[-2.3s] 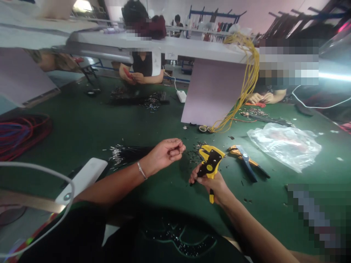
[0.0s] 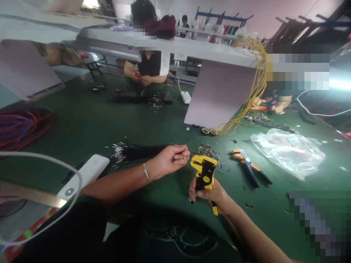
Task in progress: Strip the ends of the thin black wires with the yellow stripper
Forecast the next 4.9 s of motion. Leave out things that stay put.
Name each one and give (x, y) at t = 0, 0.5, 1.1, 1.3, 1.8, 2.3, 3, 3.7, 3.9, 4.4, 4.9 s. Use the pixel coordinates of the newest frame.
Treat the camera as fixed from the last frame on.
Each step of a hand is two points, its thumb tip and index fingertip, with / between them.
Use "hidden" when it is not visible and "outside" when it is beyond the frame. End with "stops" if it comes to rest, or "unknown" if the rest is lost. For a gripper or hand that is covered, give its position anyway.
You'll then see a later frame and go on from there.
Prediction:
right hand: (197, 195)/(193, 188) (194, 193)/(194, 190) (190, 189)/(195, 191) (189, 188)/(194, 190) (189, 188)/(195, 190) (191, 187)/(197, 189) (190, 185)/(196, 187) (190, 184)/(197, 187) (191, 183)/(197, 186) (191, 183)/(196, 185) (189, 185)/(196, 185)

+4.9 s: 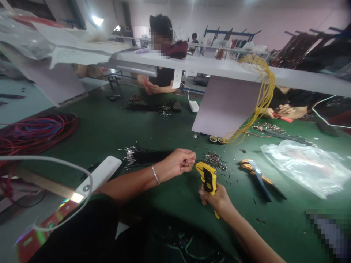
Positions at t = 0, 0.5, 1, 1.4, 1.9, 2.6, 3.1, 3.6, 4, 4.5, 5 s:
yellow and black wire stripper: (209, 185) (210, 185) (206, 183) (209, 179) (209, 182) (205, 183) (210, 179) (209, 179) (214, 180) (233, 171) (202, 185)
thin black wire: (195, 156) (195, 157) (191, 152) (195, 154) (195, 153) (192, 152) (197, 156) (194, 155) (193, 153) (185, 141) (190, 144)
left hand: (198, 155)/(191, 158) (197, 156)/(192, 160) (195, 152)/(190, 154) (197, 153)/(192, 157) (195, 153)/(191, 156) (194, 153)/(189, 154) (197, 155)/(192, 158) (197, 154)/(192, 156) (196, 154)/(191, 156) (185, 140)/(180, 142) (192, 143)/(186, 149)
right hand: (197, 191)/(203, 192) (197, 190)/(202, 192) (196, 193)/(202, 194) (199, 188)/(203, 191) (197, 188)/(201, 190) (194, 193)/(200, 194) (197, 186)/(201, 188) (200, 188)/(203, 188) (205, 194)/(206, 192) (221, 181)/(223, 179) (198, 190)/(200, 182)

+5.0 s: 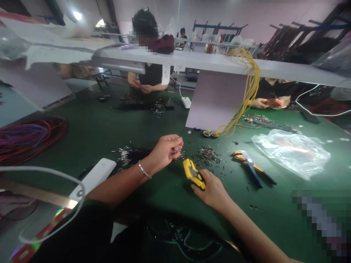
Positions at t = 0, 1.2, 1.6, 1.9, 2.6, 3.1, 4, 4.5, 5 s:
yellow and black wire stripper: (197, 179) (211, 156) (208, 156) (207, 157) (208, 155) (199, 160) (204, 176) (186, 196) (192, 194)
thin black wire: (182, 140) (188, 150) (191, 154) (191, 154) (188, 152) (178, 136) (174, 134) stops
left hand: (184, 139)/(179, 145) (191, 148)/(186, 155) (194, 153)/(187, 158) (193, 153)/(187, 158) (190, 152)/(185, 156) (178, 137)/(175, 139) (173, 132)/(171, 134) stops
right hand: (194, 184)/(195, 176) (199, 167)/(199, 160) (195, 165)/(196, 158) (193, 167)/(196, 163) (195, 167)/(197, 159) (190, 174)/(189, 165) (202, 185)/(199, 178) (190, 201)/(187, 192) (198, 200)/(195, 189)

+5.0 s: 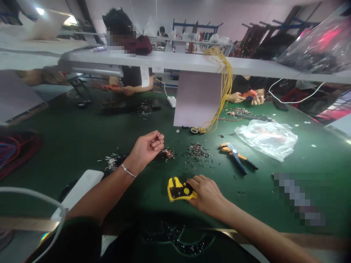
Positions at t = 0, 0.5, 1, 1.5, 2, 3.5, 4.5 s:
yellow and black wire stripper: (186, 191) (177, 203) stops
right hand: (192, 197)/(188, 187) (182, 208)/(178, 196) (176, 198)/(169, 191) (185, 172)/(178, 173) unknown

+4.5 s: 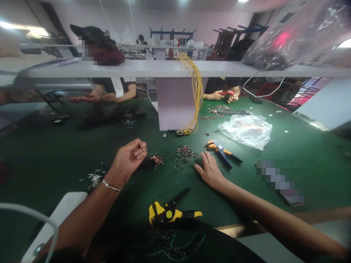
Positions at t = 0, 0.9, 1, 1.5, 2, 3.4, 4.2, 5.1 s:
yellow and black wire stripper: (169, 214) (169, 214) (169, 214) (169, 214) (169, 214) (172, 216) (180, 169) (182, 175)
thin black wire: (141, 142) (141, 143) (140, 143) (142, 143) (142, 144) (140, 145) (145, 146) (150, 149)
pile of insulation scraps: (185, 154) (181, 152) (182, 152) (181, 152) (182, 150) (176, 153) stops
left hand: (141, 141)/(138, 144) (141, 142)/(138, 144) (141, 142)/(138, 145) (142, 141)/(138, 144) (141, 141)/(138, 144) (141, 143)/(139, 146) (146, 145)/(143, 150) (151, 149)/(145, 154)
right hand: (196, 165)/(201, 152) (171, 158)/(169, 149) (169, 160)/(165, 154) (185, 177)/(179, 161) (170, 157)/(169, 145) (187, 219)/(172, 206) (180, 188)/(171, 172) (176, 191)/(171, 179)

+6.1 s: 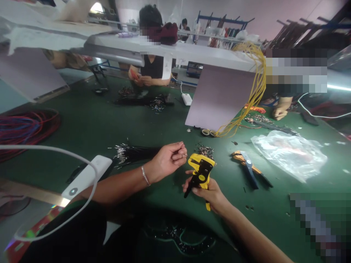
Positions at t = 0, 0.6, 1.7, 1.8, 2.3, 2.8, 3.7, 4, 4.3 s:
thin black wire: (184, 145) (185, 148) (187, 150) stops
left hand: (184, 144)/(179, 148) (185, 147)/(181, 150) (188, 150)/(184, 154) stops
right hand: (193, 189)/(188, 174) (195, 192)/(189, 177) (195, 192)/(191, 184) (195, 191)/(191, 184) (194, 190)/(192, 185) (194, 190)/(193, 187) stops

